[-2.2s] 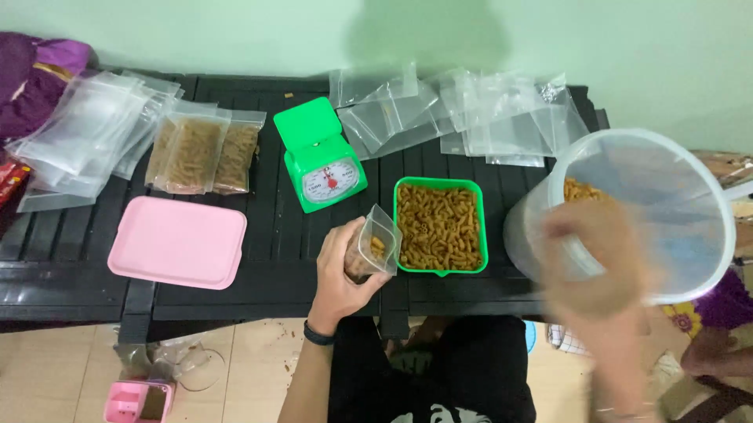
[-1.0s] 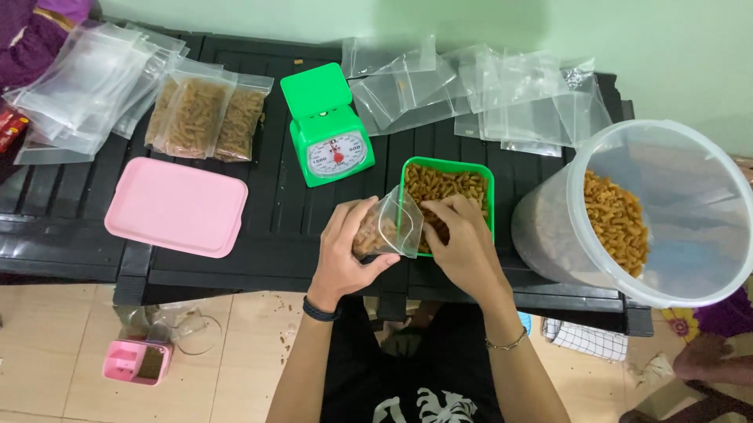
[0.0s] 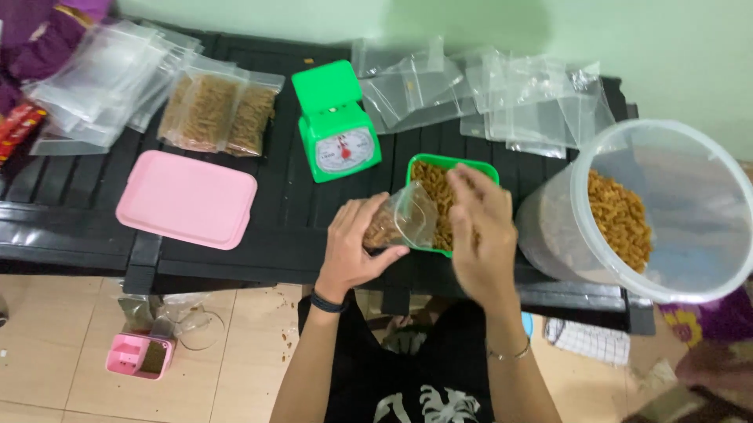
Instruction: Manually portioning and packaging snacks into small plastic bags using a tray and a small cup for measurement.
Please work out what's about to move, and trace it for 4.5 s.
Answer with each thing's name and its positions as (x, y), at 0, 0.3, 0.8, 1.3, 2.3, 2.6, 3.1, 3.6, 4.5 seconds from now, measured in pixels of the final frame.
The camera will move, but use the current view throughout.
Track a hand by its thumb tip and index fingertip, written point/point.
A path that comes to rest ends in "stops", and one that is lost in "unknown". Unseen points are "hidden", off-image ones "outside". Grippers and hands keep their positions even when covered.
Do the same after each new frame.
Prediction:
open clear zip bag partly filled with snacks: (398, 221) (369, 225) (395, 222) (394, 222) (400, 221) (401, 221) (394, 249) (384, 244) (406, 201)
left hand: (411, 249)/(387, 193) (387, 248)/(359, 201) (408, 245)/(385, 195) (407, 246)/(384, 194) (409, 245)/(392, 200) (412, 245)/(393, 201) (395, 272)/(382, 223) (395, 258)/(380, 216) (417, 222)/(387, 176)
right hand: (459, 204)/(449, 172) (444, 215)/(439, 203) (483, 193)/(481, 183) (436, 220)/(429, 203) (596, 223)/(586, 179) (581, 231)/(564, 216) (441, 259)/(429, 241) (393, 255)/(358, 233) (434, 186)/(409, 186)

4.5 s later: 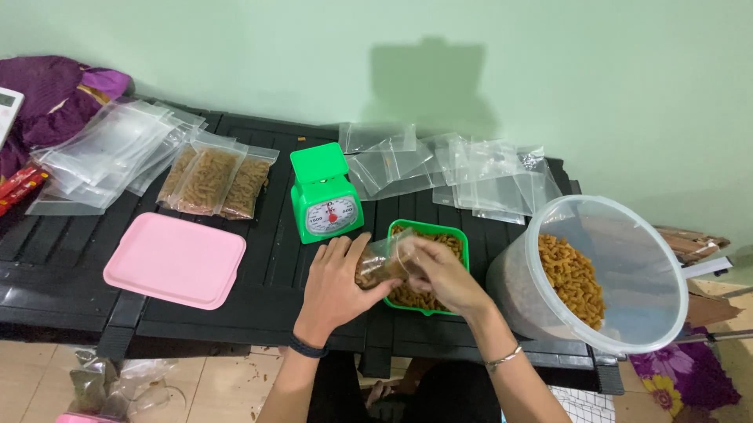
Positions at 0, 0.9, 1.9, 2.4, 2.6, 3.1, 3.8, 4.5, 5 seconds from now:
open clear zip bag partly filled with snacks: (386, 261) (392, 270) (375, 267) (360, 274) (359, 279) (361, 277) (365, 275) (373, 275) (375, 280)
left hand: (396, 280)/(368, 238) (400, 286)/(375, 246) (381, 285)/(362, 248) (364, 291)/(355, 252) (375, 307)/(354, 254) (380, 300)/(356, 258) (383, 296)/(359, 254) (389, 296)/(366, 257) (391, 301)/(366, 260)
right hand: (410, 247)/(388, 247) (417, 243)/(425, 275) (472, 224)/(479, 260) (585, 246)/(576, 264) (591, 241)/(576, 234) (417, 274)/(407, 268) (404, 252)/(400, 241) (408, 273)/(405, 264) (411, 271)/(406, 266)

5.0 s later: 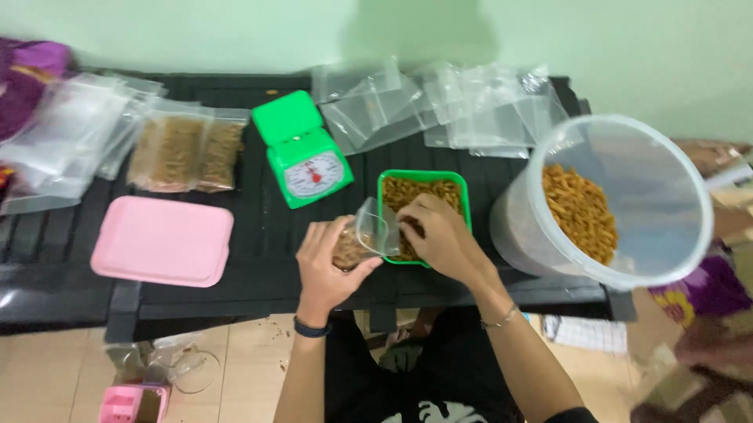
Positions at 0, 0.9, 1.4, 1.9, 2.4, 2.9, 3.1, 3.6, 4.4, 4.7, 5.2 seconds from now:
open clear zip bag partly filled with snacks: (364, 239) (360, 238) (356, 241) (355, 240) (380, 227) (392, 223) (393, 219) (399, 209) (339, 229) (357, 232) (358, 227)
left hand: (383, 258)/(352, 219) (378, 258)/(352, 221) (375, 262)/(346, 218) (375, 261)/(345, 217) (394, 247)/(369, 201) (405, 252)/(378, 210) (401, 246)/(378, 203) (403, 232)/(379, 191) (358, 253)/(335, 209) (370, 255)/(345, 206) (379, 254)/(348, 208)
right hand: (402, 224)/(398, 219) (410, 226)/(398, 214) (448, 249)/(440, 234) (398, 221)/(399, 204) (424, 205)/(411, 213) (432, 200)/(407, 199) (431, 197)/(404, 195) (428, 183)/(417, 187) (629, 142)/(583, 197) (568, 195)/(568, 173) (392, 235)/(390, 198)

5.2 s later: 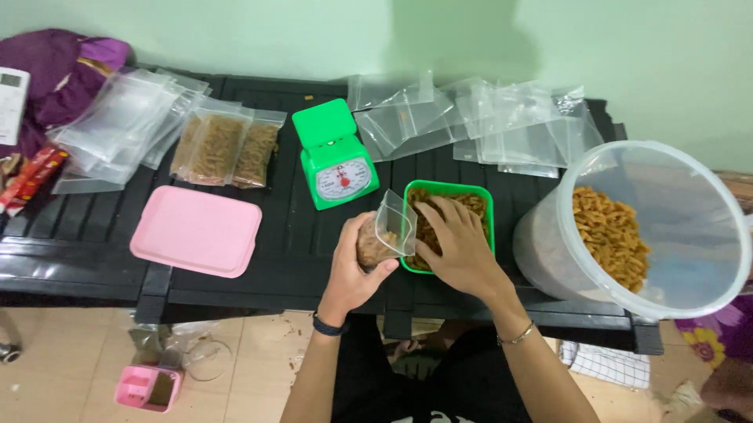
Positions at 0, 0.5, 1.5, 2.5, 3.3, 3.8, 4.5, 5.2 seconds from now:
open clear zip bag partly filled with snacks: (385, 233) (382, 236) (375, 232) (380, 239) (387, 239) (376, 245) (384, 249) (379, 253)
left hand: (403, 262)/(375, 213) (400, 260)/(376, 216) (392, 254)/(370, 219) (395, 260)/(367, 223) (398, 259)/(375, 222) (378, 258)/(362, 225) (391, 266)/(367, 232) (387, 274)/(364, 235)
right hand: (417, 243)/(418, 207) (417, 217)/(430, 223) (513, 149)/(498, 174) (638, 196)/(626, 196) (425, 247)/(418, 235) (424, 245)/(418, 224) (420, 241)/(415, 224) (430, 238)/(422, 231)

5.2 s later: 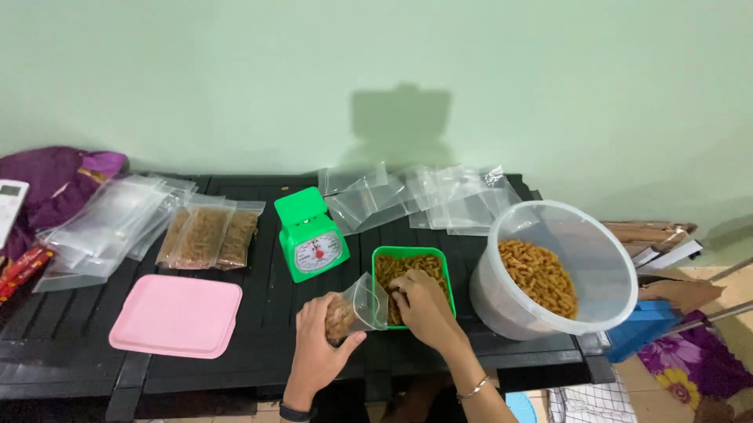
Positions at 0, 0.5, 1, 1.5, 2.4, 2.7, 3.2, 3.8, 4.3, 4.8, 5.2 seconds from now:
left hand: (363, 328)/(340, 296) (367, 317)/(350, 279) (365, 320)/(349, 284) (366, 320)/(350, 286) (362, 324)/(348, 291) (360, 323)/(347, 289) (361, 325)/(346, 292) (356, 325)/(341, 291) stops
right hand: (397, 293)/(391, 287) (422, 260)/(416, 257) (415, 270)/(402, 265) (403, 276)/(397, 279) (541, 217)/(543, 207) (387, 285)/(383, 278) (413, 281)/(405, 266) (434, 278)/(421, 275) (446, 305)/(439, 295) (374, 304)/(379, 263) (380, 301)/(380, 272)

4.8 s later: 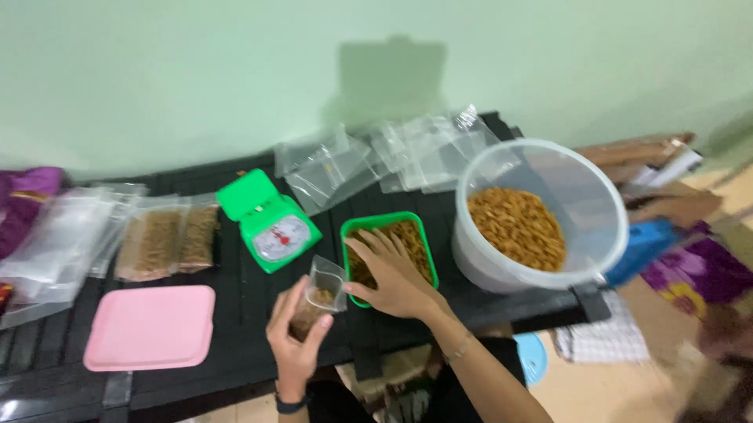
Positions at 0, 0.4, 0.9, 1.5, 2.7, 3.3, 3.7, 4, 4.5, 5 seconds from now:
left hand: (327, 312)/(307, 279) (322, 309)/(305, 277) (324, 314)/(303, 280) (321, 311)/(298, 281) (339, 309)/(322, 279) (336, 311)/(321, 279) (335, 315)/(320, 284) (336, 312)/(322, 279) (337, 318)/(320, 285) (335, 309)/(314, 273)
right hand: (344, 284)/(344, 240) (353, 278)/(350, 247) (361, 264)/(356, 256) (367, 264)/(366, 241) (381, 248)/(373, 240) (353, 283)/(337, 270) (343, 301)/(330, 265) (459, 232)/(445, 222) (517, 213)/(515, 187) (370, 272)/(365, 241)

